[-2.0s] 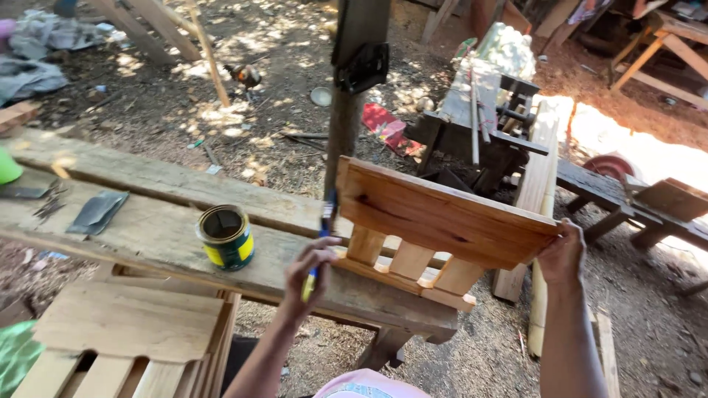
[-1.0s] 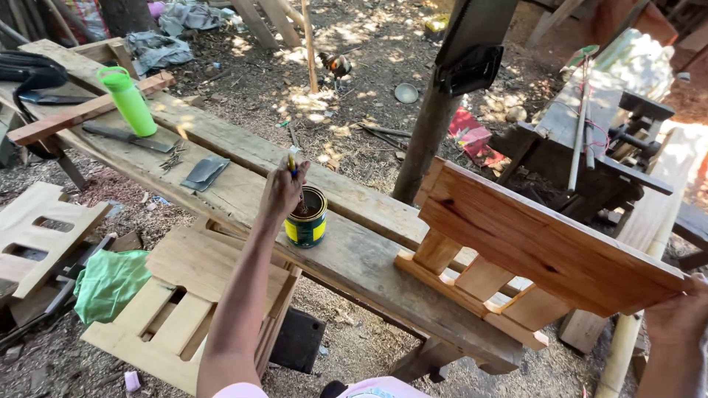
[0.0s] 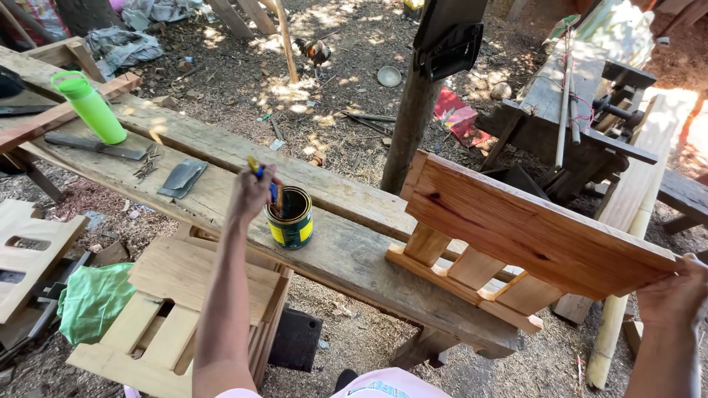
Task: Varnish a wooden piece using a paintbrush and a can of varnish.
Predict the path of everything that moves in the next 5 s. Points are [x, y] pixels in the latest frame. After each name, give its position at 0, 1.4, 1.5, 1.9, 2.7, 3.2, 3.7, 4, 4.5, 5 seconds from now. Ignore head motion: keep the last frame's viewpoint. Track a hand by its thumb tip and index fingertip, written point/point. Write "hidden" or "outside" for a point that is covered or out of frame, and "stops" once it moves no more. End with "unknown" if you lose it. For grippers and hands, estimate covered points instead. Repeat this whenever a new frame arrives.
blue and yellow paintbrush: [269, 185] [286, 200] [286, 200] [284, 198] [280, 198] [280, 196] [276, 190] [273, 188] [252, 184] [253, 188]
slatted wooden panel: [513, 241] [502, 246] [501, 246] [499, 246] [500, 245] [501, 247] [503, 247] [504, 248] [507, 245] [512, 245]
left hand: [272, 165]/[276, 176] [293, 185]/[287, 194] [294, 185]/[287, 191] [291, 184]/[285, 193] [285, 181]/[279, 195] [286, 178]/[281, 187] [281, 173]/[276, 184] [277, 169]/[273, 181] [247, 159]/[253, 174] [246, 164]/[253, 182]
right hand: [686, 260]/[667, 254] [680, 263]/[664, 260] [677, 263]/[660, 261] [672, 263]/[660, 262] [677, 264]/[668, 265] [677, 264]/[666, 264] [678, 266]/[667, 264] [681, 266]/[671, 265] [671, 260]/[651, 255] [688, 262]/[664, 252]

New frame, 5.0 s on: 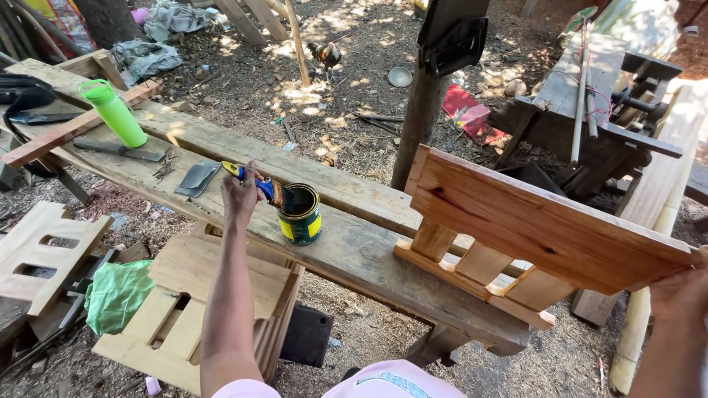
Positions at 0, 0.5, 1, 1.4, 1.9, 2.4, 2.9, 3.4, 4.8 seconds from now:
blue and yellow paintbrush: [260, 185] [256, 189] [261, 195] [355, 203] [371, 214] [396, 219] [398, 192] [397, 190] [382, 247]
slatted wooden panel: [520, 239] [521, 239] [518, 237] [517, 236] [518, 240] [511, 243] [513, 241] [511, 238] [508, 246]
left hand: [253, 161]/[260, 179] [235, 168]/[245, 180] [236, 194]/[243, 198] [337, 209]/[344, 203] [364, 230]/[369, 222] [385, 235]/[389, 229] [387, 208]/[391, 201] [382, 200]/[387, 193] [378, 264]/[381, 257]
right hand: [705, 251]/[679, 242] [701, 254]/[694, 255] [695, 251]/[685, 250] [696, 248]/[689, 244] [696, 250]/[685, 248] [690, 250]/[685, 250] [687, 249]/[681, 249] [689, 248]/[680, 250] [692, 257]/[684, 257]

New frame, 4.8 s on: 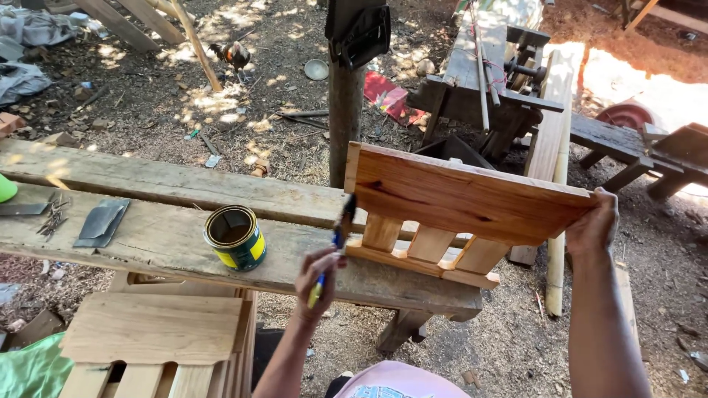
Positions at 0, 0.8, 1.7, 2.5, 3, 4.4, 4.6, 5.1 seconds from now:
blue and yellow paintbrush: [336, 244] [352, 230] [611, 176] [611, 231] [680, 246] [485, 185] [563, 212] [464, 190]
slatted wooden panel: [451, 214] [449, 216] [471, 221] [491, 225] [494, 218] [489, 224] [480, 222] [466, 220]
left hand: [336, 262]/[338, 255] [361, 256]/[360, 251] [620, 174]/[609, 172] [619, 243]/[612, 230] [687, 242]/[677, 244] [496, 177]/[483, 183] [561, 202]/[548, 205] [455, 181]/[445, 187]
right hand: [596, 191]/[590, 192] [590, 196]/[585, 197] [583, 215]/[573, 210] [584, 227]/[578, 215] [581, 224]/[576, 215] [578, 223]/[570, 215] [574, 222]/[566, 215] [572, 221]/[566, 212]

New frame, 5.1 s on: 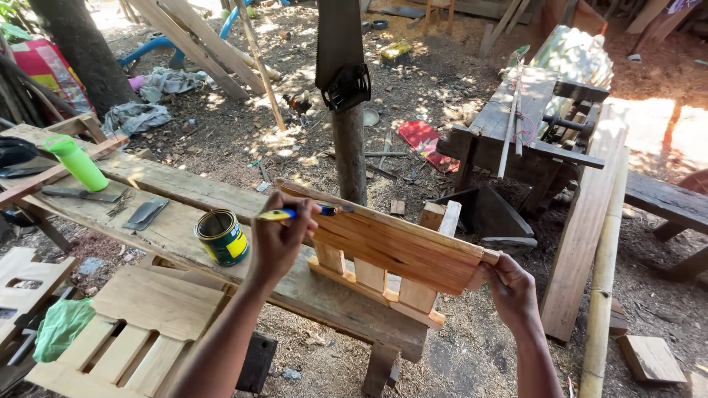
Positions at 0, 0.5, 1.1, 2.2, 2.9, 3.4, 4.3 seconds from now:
blue and yellow paintbrush: [311, 211] [285, 197] [245, 179] [363, 236] [539, 295] [518, 286] [355, 369]
slatted wooden panel: [379, 251] [381, 254] [392, 254] [383, 253] [402, 249] stops
left hand: [297, 202]/[295, 207] [281, 188]/[277, 195] [251, 173]/[248, 179] [372, 243]/[365, 243] [547, 308]/[543, 308] [533, 297]/[530, 299] [353, 374]/[345, 352]
right hand: [484, 267]/[479, 257] [491, 276]/[488, 268] [505, 274]/[506, 267] [495, 281]/[496, 270] [484, 278]/[479, 262] [478, 273]/[476, 262] [494, 254]/[491, 242]

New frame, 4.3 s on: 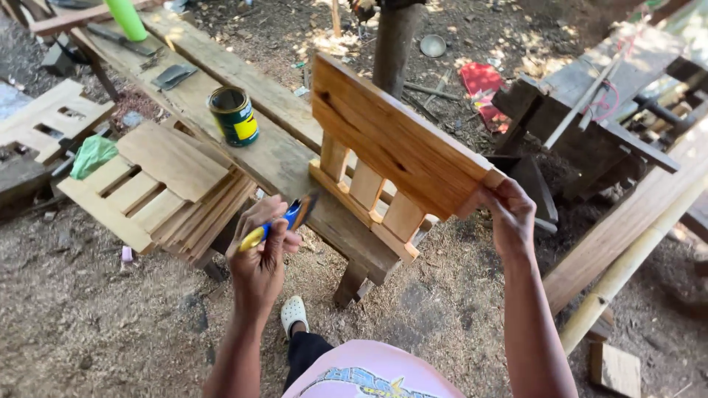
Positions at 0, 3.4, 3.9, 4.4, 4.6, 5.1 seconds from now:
blue and yellow paintbrush: [283, 220] [201, 61] [213, 71] [232, 102] [295, 163] [334, 208]
slatted wooden panel: [387, 155] hidden [431, 172] [399, 150] [398, 140] [401, 139]
left hand: [278, 222]/[280, 205] [177, 42]/[186, 51] [184, 60]/[194, 67] [209, 96]/[222, 99] [268, 158]/[279, 163] [313, 207]/[315, 213]

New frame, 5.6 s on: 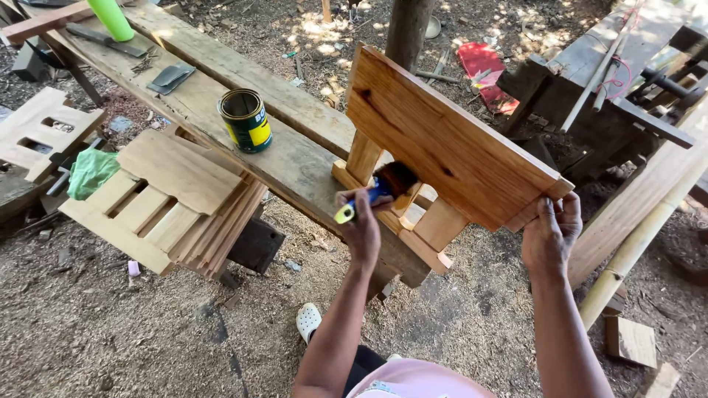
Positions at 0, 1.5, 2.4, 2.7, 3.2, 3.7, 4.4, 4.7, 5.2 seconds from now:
blue and yellow paintbrush: [377, 191] [363, 207] [355, 228] [357, 203] [378, 227] [374, 216] [349, 219] [358, 207] [357, 230]
slatted wooden panel: [434, 157] [422, 160] [427, 162] [430, 162] [431, 159] [433, 160] [429, 160] [411, 164] [426, 161]
left hand: [361, 192]/[364, 196] [345, 219]/[350, 220] [343, 227]/[347, 230] [345, 205]/[348, 209] [367, 217]/[369, 220] [361, 209]/[363, 211] [335, 212]/[336, 217] [335, 206]/[334, 211] [346, 226]/[343, 233]
right hand: [547, 199]/[554, 188] [539, 196]/[549, 189] [538, 197]/[548, 189] [537, 197]/[547, 188] [538, 197]/[547, 189] [539, 199]/[545, 193] [538, 195]/[544, 189] [520, 200]/[523, 194] [525, 200]/[528, 190]

